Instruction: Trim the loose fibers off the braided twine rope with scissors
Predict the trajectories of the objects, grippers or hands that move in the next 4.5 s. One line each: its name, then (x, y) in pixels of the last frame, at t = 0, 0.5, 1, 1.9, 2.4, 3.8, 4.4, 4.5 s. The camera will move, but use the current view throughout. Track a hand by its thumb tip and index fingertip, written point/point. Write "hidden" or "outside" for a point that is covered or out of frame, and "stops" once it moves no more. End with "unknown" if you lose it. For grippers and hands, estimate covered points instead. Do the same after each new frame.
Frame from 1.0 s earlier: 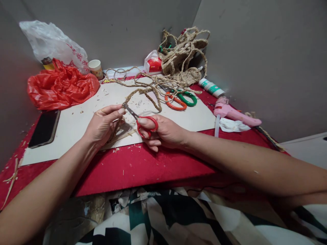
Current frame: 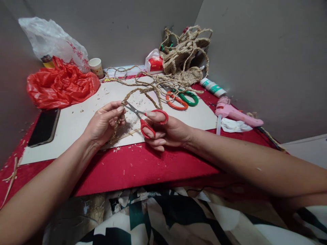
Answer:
braided twine rope: (126, 99) (129, 100) (127, 99) (127, 100) (128, 99) (130, 102) stops
right hand: (146, 114)/(153, 136) (148, 109)/(152, 135) (148, 110)/(157, 131) (148, 111)/(156, 134) (145, 107)/(157, 128) (147, 111)/(161, 127) (147, 110)/(152, 136) (147, 110)/(154, 134)

